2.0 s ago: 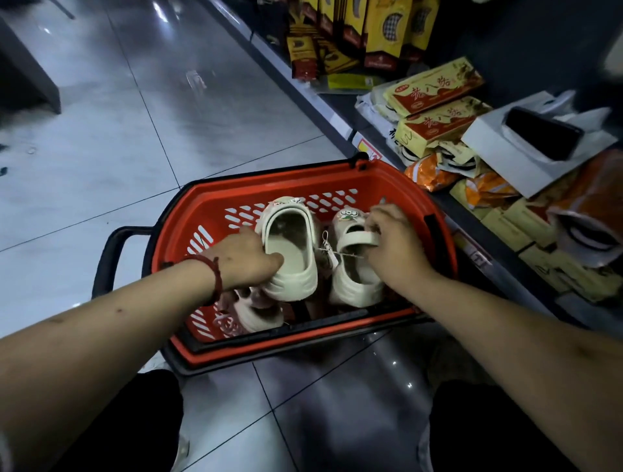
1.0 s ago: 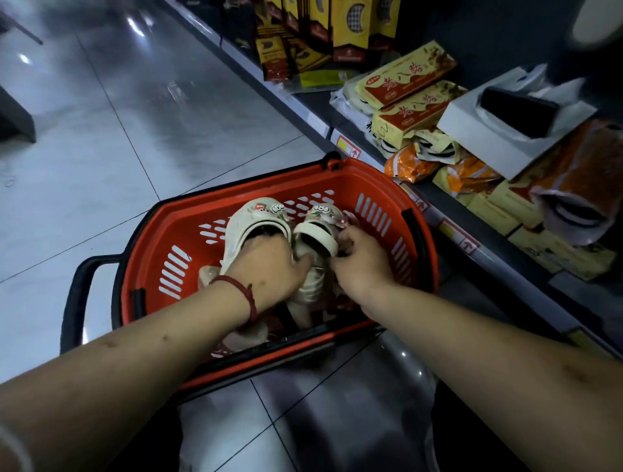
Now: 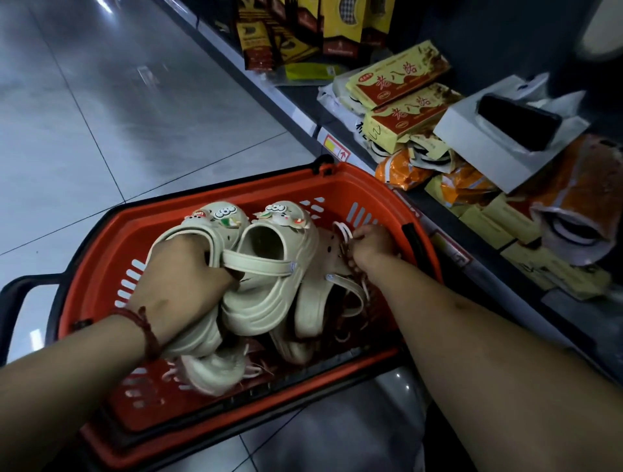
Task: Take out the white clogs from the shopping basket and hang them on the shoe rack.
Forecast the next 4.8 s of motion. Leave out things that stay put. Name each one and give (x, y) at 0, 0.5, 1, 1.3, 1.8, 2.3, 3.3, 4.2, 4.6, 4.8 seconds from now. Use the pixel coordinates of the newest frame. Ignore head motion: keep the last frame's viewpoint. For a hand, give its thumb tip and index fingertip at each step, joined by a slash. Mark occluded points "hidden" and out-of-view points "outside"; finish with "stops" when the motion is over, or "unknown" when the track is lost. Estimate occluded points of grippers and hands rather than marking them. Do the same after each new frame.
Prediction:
white clog with charms: (200, 272) (194, 274) (192, 294) (187, 294) (208, 304) (212, 244) (238, 242) (157, 256) (142, 249) (118, 242)
white clog with charms: (269, 268) (240, 310) (210, 418) (210, 418) (210, 418) (210, 418) (210, 418) (210, 418) (226, 342) (203, 355)
white plastic shoe hanger: (345, 236) (366, 212) (317, 230) (260, 257) (272, 278) (291, 263) (321, 195) (216, 195) (195, 184) (168, 173)
left hand: (237, 269)/(226, 267) (230, 270)/(215, 273) (177, 293)/(183, 300) (194, 295)/(142, 274) (179, 313)/(170, 311) (183, 230)/(173, 154) (261, 280)/(226, 266) (105, 34)/(138, 53) (85, 28)/(120, 54) (45, 12)/(76, 28)
right hand: (353, 242)/(346, 240) (384, 168)/(377, 179) (381, 129)/(361, 153) (292, 158)/(279, 176) (281, 186)/(274, 203) (311, 167)/(299, 182) (356, 67)/(333, 97) (335, 239)/(327, 223) (301, 282)/(295, 279) (306, 262)/(296, 271)

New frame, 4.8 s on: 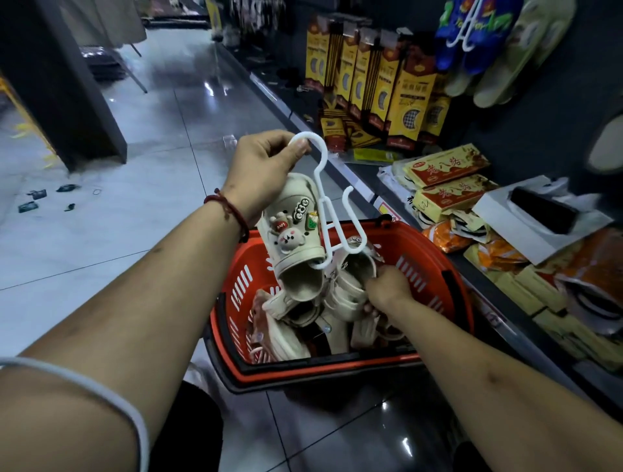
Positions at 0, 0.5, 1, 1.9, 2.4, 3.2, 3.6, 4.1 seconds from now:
white clog with charms: (294, 236) (298, 237) (299, 246) (283, 243) (301, 251) (283, 247) (277, 258) (290, 278)
white clog with charms: (352, 277) (384, 198) (354, 191) (336, 214) (353, 219) (344, 205) (339, 214) (345, 231)
white plastic shoe hanger: (326, 206) (327, 215) (328, 213) (315, 211) (338, 225) (308, 213) (302, 215) (320, 237)
left hand: (304, 141)/(312, 147) (312, 146)/(321, 155) (308, 145)/(316, 156) (297, 142)/(305, 153) (332, 161)/(337, 173) (276, 134)/(291, 157) (269, 132)/(284, 154) (291, 155)/(299, 177)
right hand: (370, 281)/(362, 287) (399, 226)/(405, 223) (380, 223)/(386, 219) (368, 232)/(378, 229) (371, 231)/(379, 224) (353, 242)/(359, 224) (355, 244)/(358, 228) (362, 240)/(360, 235)

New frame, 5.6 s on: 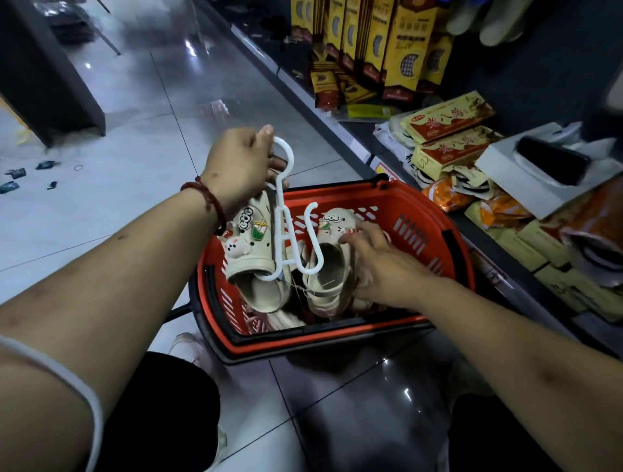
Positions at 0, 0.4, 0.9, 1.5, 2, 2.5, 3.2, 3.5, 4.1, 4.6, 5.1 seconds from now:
white clog with charms: (253, 248) (255, 252) (254, 255) (257, 256) (263, 258) (264, 228) (353, 186) (511, 132) outside hidden outside
white clog with charms: (331, 261) (327, 260) (326, 257) (325, 239) (341, 202) (344, 212) (494, 183) outside hidden hidden hidden
white plastic shoe hanger: (283, 216) (283, 217) (285, 222) (291, 223) (298, 222) (301, 192) (411, 167) (606, 106) outside hidden outside
left hand: (267, 125)/(275, 156) (268, 130)/(275, 159) (270, 133)/(278, 162) (278, 133)/(282, 165) (285, 131)/(291, 164) (284, 96)/(297, 127) (473, 64)/(459, 92) outside unknown
right hand: (355, 293)/(341, 242) (334, 275)/(343, 255) (338, 239)/(353, 240) (337, 248)/(341, 241) (350, 215)/(375, 182) (352, 248)/(365, 208) (448, 219)/(483, 157) outside outside unknown

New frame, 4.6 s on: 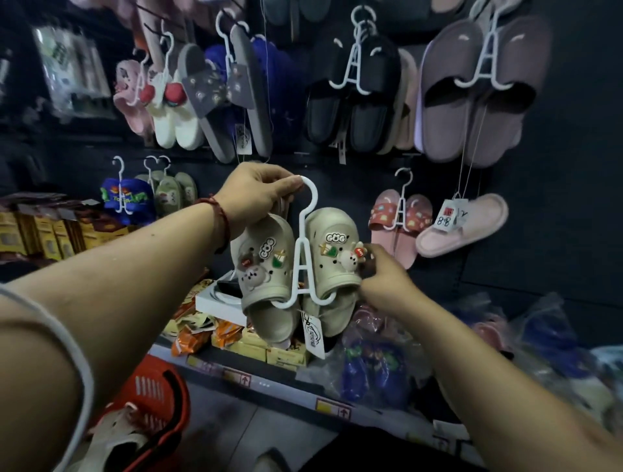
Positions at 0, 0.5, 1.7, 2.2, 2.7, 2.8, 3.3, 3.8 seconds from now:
white clog with charms: (266, 272) (259, 263) (303, 216) (311, 212) (308, 205) (307, 201) (302, 220) (302, 220)
white clog with charms: (334, 268) (312, 254) (327, 209) (332, 207) (326, 201) (323, 201) (318, 206) hidden
white plastic shoe hanger: (303, 246) (295, 243) (323, 204) (329, 198) (324, 194) (325, 194) (325, 194) hidden
left hand: (299, 178)/(302, 188) (300, 180)/(301, 187) (307, 174)/(310, 176) (315, 172)/(317, 175) (304, 193)/(302, 189) (297, 200)/(295, 194) (208, 274)/(200, 253) (31, 406)/(18, 372)
right hand: (353, 284)/(353, 254) (301, 200)/(302, 200) (324, 172)/(321, 178) (332, 173)/(329, 176) (329, 182)/(331, 184) (320, 188)/(324, 187) (236, 257)/(244, 234) (99, 370)/(109, 321)

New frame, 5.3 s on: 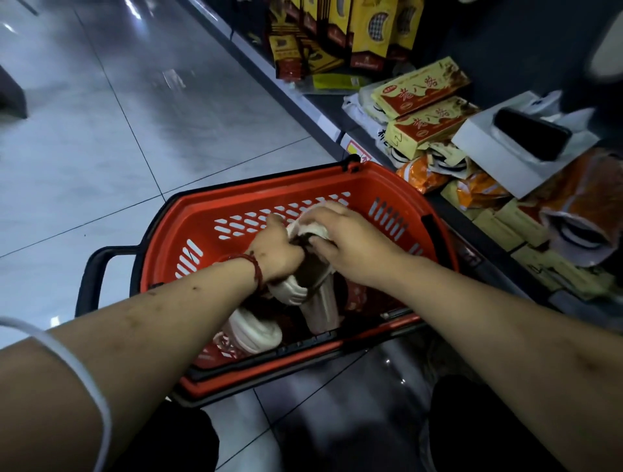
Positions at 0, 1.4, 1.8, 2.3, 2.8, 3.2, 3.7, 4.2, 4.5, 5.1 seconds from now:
white clog with charms: (307, 255) (294, 247) (254, 209) (175, 186) (130, 176) (134, 194) (170, 214) (253, 254) (334, 255) (334, 320)
white clog with charms: (253, 326) (253, 326) (253, 326) (253, 326) (208, 265) (262, 251) (282, 234) (271, 242) (266, 247) (297, 262)
white plastic shoe hanger: hidden (367, 227) (351, 188) (285, 219) (248, 230) (248, 225) (275, 216) (366, 185) (430, 171) (360, 200)
left hand: (296, 246)/(280, 223) (279, 243)/(280, 243) (245, 212)/(250, 218) (157, 172)/(172, 189) (123, 168)/(141, 189) (129, 179)/(152, 205) (171, 198)/(190, 219) (241, 233)/(249, 252) (306, 233)/(306, 253) (311, 249)/(306, 257)
right hand: (314, 240)/(301, 223) (377, 234)/(380, 242) (354, 220)/(374, 209) (276, 237)/(281, 240) (228, 239)/(237, 251) (227, 238)/(238, 251) (278, 231)/(303, 237) (355, 206)/(354, 208) (413, 190)/(410, 192) (354, 224)/(348, 228)

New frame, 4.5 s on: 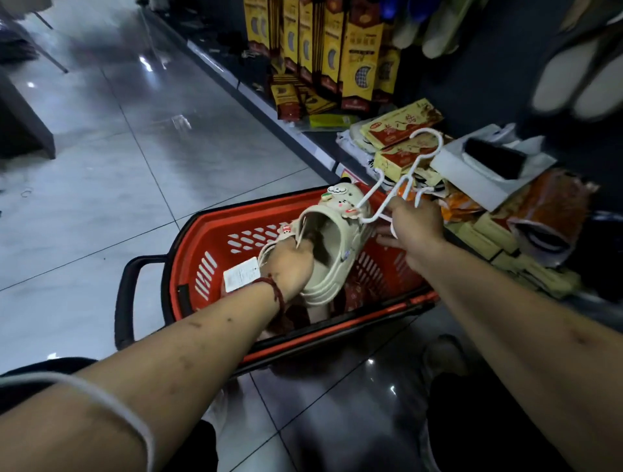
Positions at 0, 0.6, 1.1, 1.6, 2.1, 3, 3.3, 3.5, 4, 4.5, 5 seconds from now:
white clog with charms: (330, 243) (331, 290) (331, 290) (331, 290) (331, 290) (331, 290) (331, 290) (331, 290) (331, 290) (329, 285) (326, 274)
white clog with charms: (275, 249) (301, 263) (297, 270) (298, 268) (286, 213) (282, 167) (263, 184) (259, 204) (241, 223) (228, 218) (240, 224)
white plastic shoe hanger: (404, 185) (351, 209) (346, 226) (335, 257) (331, 227) (331, 141) (302, 154) (285, 164) (265, 188) (253, 166) (276, 191)
left hand: (308, 237)/(309, 254) (312, 251)/(309, 259) (282, 298)/(270, 259) (288, 263)/(287, 243) (271, 213)/(263, 208) (293, 181)/(252, 165) (284, 179)/(238, 118) (279, 152)/(269, 124) (245, 107)/(239, 104) (233, 111)/(233, 106) (263, 123)/(270, 134)
right hand: (392, 200)/(390, 202) (346, 229)/(342, 233) (347, 246)/(342, 248) (335, 277)/(327, 279) (332, 250)/(331, 248) (326, 172)/(322, 161) (303, 186)/(299, 174) (291, 195)/(285, 179) (277, 219)/(283, 209) (336, 292)/(342, 262) (353, 259)/(353, 260)

